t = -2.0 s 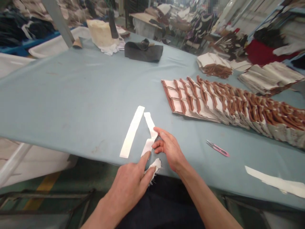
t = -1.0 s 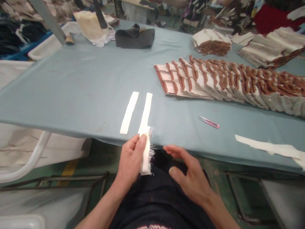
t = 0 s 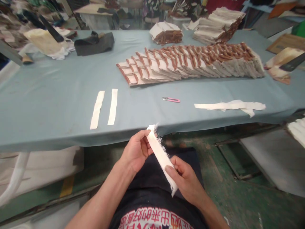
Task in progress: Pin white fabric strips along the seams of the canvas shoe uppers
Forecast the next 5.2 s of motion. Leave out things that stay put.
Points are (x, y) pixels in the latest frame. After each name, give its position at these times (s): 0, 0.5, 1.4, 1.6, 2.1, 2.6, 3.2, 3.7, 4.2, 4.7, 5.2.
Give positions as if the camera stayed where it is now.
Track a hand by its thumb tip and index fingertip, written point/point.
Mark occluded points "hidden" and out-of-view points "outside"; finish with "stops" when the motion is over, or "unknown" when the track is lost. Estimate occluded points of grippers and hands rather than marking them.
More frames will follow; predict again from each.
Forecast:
bundle of frayed white fabric strips: (162, 157) (161, 162) (167, 162) (166, 160) (166, 156) (165, 149) (177, 161) (176, 158) (192, 153) (185, 158) (169, 166)
left hand: (151, 134)/(152, 133) (145, 139)/(146, 131) (168, 143)/(177, 146) (161, 137)/(171, 140) (161, 136)/(174, 135) (174, 161)/(180, 156) (174, 184)/(182, 191) (174, 183)/(179, 195) (181, 156)/(183, 170) (186, 155)/(191, 177) (166, 145)/(179, 144)
right hand: (163, 165)/(171, 175) (170, 176)/(178, 187) (171, 155)/(161, 167) (169, 161)/(158, 170) (172, 169)/(169, 186) (181, 163)/(168, 166) (181, 163)/(172, 166) (175, 160)/(172, 169) (204, 133)/(206, 142) (192, 130)/(192, 137) (184, 147)/(176, 152)

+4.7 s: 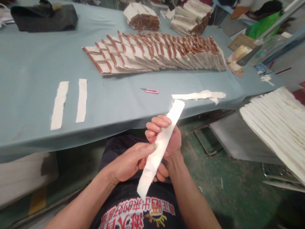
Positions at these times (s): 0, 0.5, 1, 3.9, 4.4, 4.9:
bundle of frayed white fabric strips: (160, 147) (146, 157) (146, 148) hidden hidden hidden
white fabric strip: hidden hidden hidden (84, 28) (95, 104) (99, 108)
left hand: (159, 145)/(166, 164) (143, 138)/(155, 135) (140, 136)/(149, 132) unknown
right hand: (166, 119)/(168, 127) (162, 137)/(155, 143) (150, 157)/(153, 149) outside/(74, 1) (100, 114)/(100, 119) (104, 118)/(100, 109)

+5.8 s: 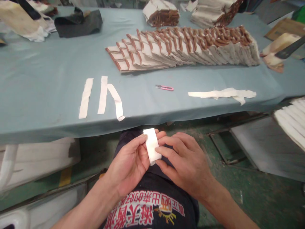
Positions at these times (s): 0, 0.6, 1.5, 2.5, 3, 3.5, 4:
bundle of frayed white fabric strips: (152, 145) (155, 152) (146, 141) hidden (128, 147) (128, 147) (125, 151)
white fabric strip: hidden hidden (153, 82) (125, 84) (127, 98) (128, 99) (135, 104)
left hand: (147, 136)/(159, 132) (159, 143)/(163, 137) (138, 162)/(149, 163) unknown
right hand: (159, 153)/(157, 153) (162, 147)/(159, 152) (151, 40)/(148, 52) (124, 55)/(126, 63) (128, 95)/(132, 106) (131, 105)/(128, 105) (142, 85)/(135, 86)

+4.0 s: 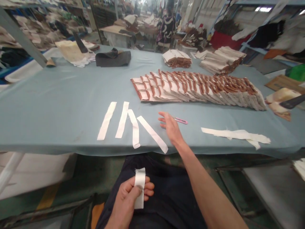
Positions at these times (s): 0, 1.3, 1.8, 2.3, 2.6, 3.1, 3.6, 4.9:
bundle of frayed white fabric strips: (140, 186) (154, 180) (175, 189) (178, 189) (178, 191) (172, 189) (172, 193) (168, 181)
left hand: (146, 186)/(149, 180) (152, 168)/(160, 163) (171, 176)/(180, 171) (175, 179)/(184, 175) (174, 179)/(184, 175) (168, 178)/(180, 174) (171, 187)/(181, 177) (173, 184)/(171, 196)
right hand: (164, 118)/(155, 116) (173, 174)/(171, 171) (186, 200)/(184, 201) (187, 196)/(183, 198) (187, 193)/(183, 198) (178, 194)/(174, 193) (179, 191)/(175, 194) (171, 183)/(172, 189)

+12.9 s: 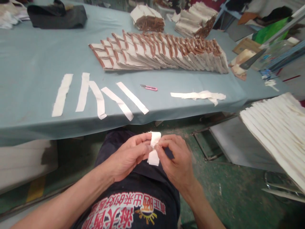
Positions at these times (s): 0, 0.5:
left hand: (159, 150)/(160, 142) (151, 158)/(160, 157)
right hand: (159, 144)/(159, 151) (168, 124)/(164, 130)

